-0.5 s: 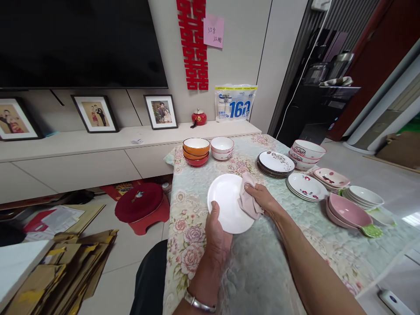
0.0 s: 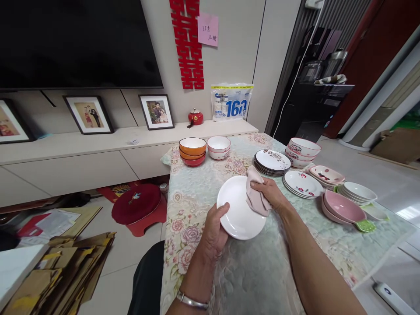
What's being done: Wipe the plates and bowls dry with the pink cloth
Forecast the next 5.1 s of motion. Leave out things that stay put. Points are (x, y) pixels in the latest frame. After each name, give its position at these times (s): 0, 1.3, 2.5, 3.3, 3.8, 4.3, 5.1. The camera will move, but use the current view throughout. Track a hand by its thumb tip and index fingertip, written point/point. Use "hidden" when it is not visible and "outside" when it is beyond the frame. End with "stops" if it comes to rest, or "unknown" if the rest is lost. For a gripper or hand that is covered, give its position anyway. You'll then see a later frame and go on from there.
white plate: (241, 207) (219, 198) (219, 196) (213, 197) (234, 202) (219, 197) (233, 208)
pink cloth: (257, 193) (240, 196) (240, 195) (234, 200) (251, 193) (239, 196) (238, 193)
left hand: (230, 202)/(232, 196) (212, 200)/(209, 195) (215, 199)/(212, 192) (208, 201)/(204, 196) (226, 202)/(221, 196) (215, 201)/(210, 194) (230, 211)/(220, 195)
right hand: (249, 184)/(253, 186) (235, 185)/(235, 191) (236, 187)/(236, 188) (230, 190)/(230, 193) (244, 185)/(247, 186) (234, 188)/(235, 189) (240, 190)/(238, 187)

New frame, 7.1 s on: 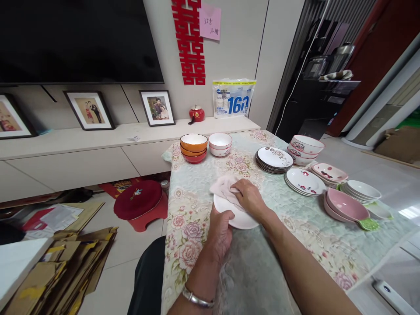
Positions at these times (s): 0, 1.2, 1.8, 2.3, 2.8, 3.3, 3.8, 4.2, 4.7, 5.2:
pink cloth: (226, 190) (224, 194) (233, 191) (227, 199) (238, 202) (229, 203) (223, 195) (247, 207) (236, 210) (225, 198)
left hand: (235, 216)/(228, 192) (236, 216)/(230, 192) (235, 215)/(227, 192) (229, 198)/(230, 192) (231, 201)/(230, 193) (227, 197)/(231, 193) (222, 195)/(226, 190) stops
right hand: (236, 192)/(230, 190) (230, 198)/(226, 191) (241, 192)/(237, 190) (229, 200)/(228, 198) (237, 198)/(236, 197) (230, 202)/(229, 200) (230, 198)/(223, 195) (243, 202)/(238, 200) (234, 207)/(228, 204) (230, 201)/(225, 196)

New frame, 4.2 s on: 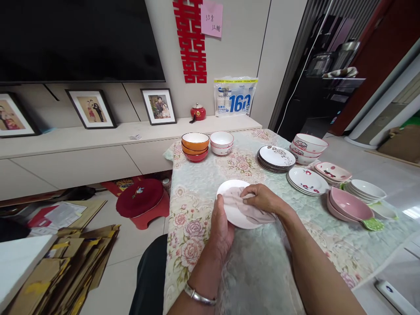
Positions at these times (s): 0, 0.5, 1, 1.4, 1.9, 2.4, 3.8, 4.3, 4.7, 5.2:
pink cloth: (248, 206) (238, 208) (226, 197) (230, 194) (239, 198) (239, 212) (237, 199) (238, 200) (237, 200) (235, 196)
left hand: (222, 194)/(231, 191) (224, 194)/(232, 190) (225, 195)/(229, 189) (225, 195)/(227, 189) (223, 195)/(223, 190) (226, 196)/(228, 191) (229, 200)/(224, 190) stops
right hand: (244, 201)/(240, 199) (235, 205)/(229, 203) (231, 200)/(226, 195) (234, 194)/(229, 191) (240, 193)/(240, 193) (234, 205)/(232, 204) (239, 194)/(239, 194) (239, 193)/(239, 194) (239, 194)/(239, 194) (237, 193)/(236, 191)

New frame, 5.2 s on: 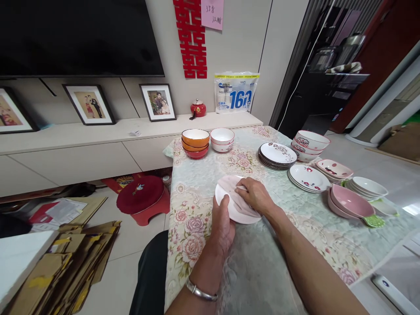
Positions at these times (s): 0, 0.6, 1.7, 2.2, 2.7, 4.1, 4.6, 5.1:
pink cloth: (236, 193) (237, 188) (225, 194) (225, 192) (231, 189) (230, 190) (237, 188) (234, 188)
right hand: (238, 190)/(237, 188) (239, 186)/(238, 184) (230, 194)/(227, 194) (231, 193)/(229, 192) (235, 189)/(235, 188) (235, 190)/(235, 188) (240, 186)/(240, 184) (237, 188)/(236, 186)

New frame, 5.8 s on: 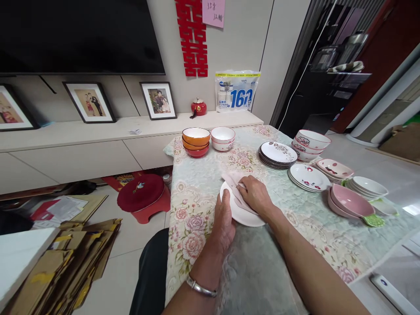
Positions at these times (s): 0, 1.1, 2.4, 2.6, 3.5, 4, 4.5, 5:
pink cloth: (235, 186) (234, 186) (233, 186) (232, 187) (232, 188) (232, 187) (228, 190) (226, 189)
left hand: (229, 188)/(231, 184) (227, 189)/(234, 186) (231, 192)/(230, 191) (235, 195)/(230, 190) (238, 201)/(230, 189) (238, 200)/(231, 190) (235, 194)/(232, 185) (231, 191)/(232, 188)
right hand: (239, 186)/(239, 185) (239, 187)/(239, 186) (239, 186)/(239, 185) (237, 188)/(237, 186) (237, 188)/(237, 186) (237, 188)/(237, 186) (234, 190)/(234, 188) (232, 191)/(232, 190)

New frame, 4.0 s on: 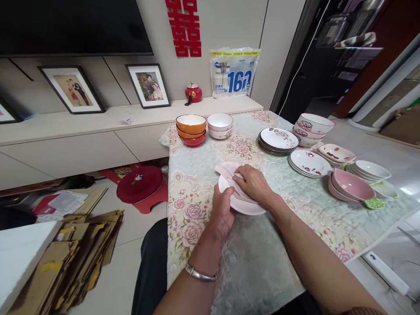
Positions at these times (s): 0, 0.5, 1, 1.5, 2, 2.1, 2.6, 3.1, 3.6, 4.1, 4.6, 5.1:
pink cloth: (230, 176) (226, 178) (225, 178) (239, 179) (239, 177) (241, 176) (244, 176) (244, 175) (241, 176) (239, 177) (234, 176) (239, 198)
left hand: (237, 188)/(229, 178) (234, 182)/(230, 173) (230, 180)/(231, 176) (228, 180)/(230, 177) (231, 182)/(228, 176) (231, 182)/(228, 176) (229, 183)/(227, 177) (230, 184)/(228, 178) (231, 184)/(227, 177) (232, 184)/(227, 177) (230, 181)/(228, 176) (226, 179)/(233, 177)
right hand: (235, 176)/(236, 174) (233, 178)/(232, 176) (230, 179)/(230, 178) (242, 176)/(243, 176) (242, 173)/(244, 173) (245, 173)/(247, 172) (249, 172)/(251, 172) (248, 172)/(250, 172) (245, 173)/(246, 173) (244, 174)/(245, 173) (238, 174)/(239, 174) (234, 189)/(233, 188)

